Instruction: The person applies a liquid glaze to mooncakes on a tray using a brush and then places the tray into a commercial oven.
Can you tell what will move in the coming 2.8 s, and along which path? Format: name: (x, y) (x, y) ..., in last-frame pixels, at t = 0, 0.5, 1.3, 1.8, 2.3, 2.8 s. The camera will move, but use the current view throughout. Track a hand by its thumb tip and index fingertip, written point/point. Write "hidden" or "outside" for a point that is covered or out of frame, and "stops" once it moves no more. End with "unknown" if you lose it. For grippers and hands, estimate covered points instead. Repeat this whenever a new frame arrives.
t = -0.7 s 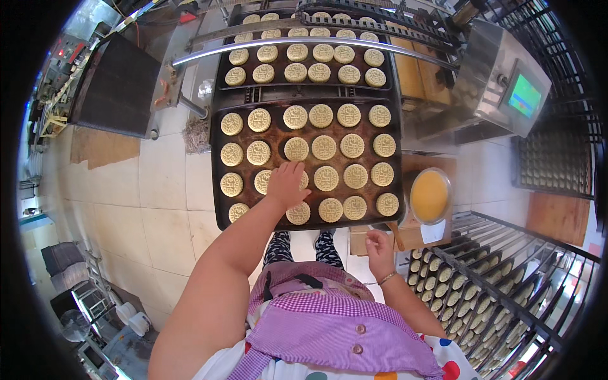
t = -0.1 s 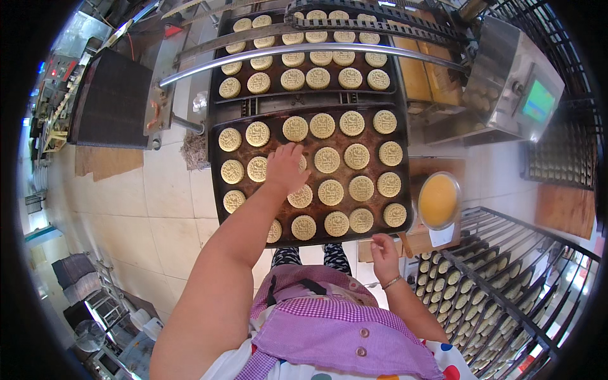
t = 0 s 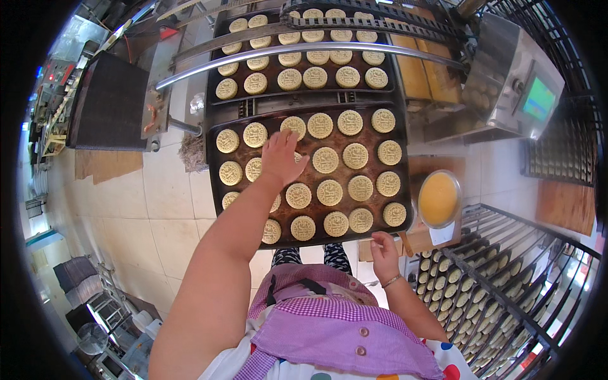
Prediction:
left hand: (302, 159)/(299, 133) (296, 139)/(298, 117) (337, 240)/(339, 217) (322, 255)/(324, 235) (290, 244)/(290, 229) (269, 258)/(266, 243)
right hand: (373, 244)/(374, 237) (373, 249)/(375, 243) (371, 237)/(375, 220) (355, 227)/(352, 210) (400, 225)/(412, 213) (414, 240)/(415, 237)

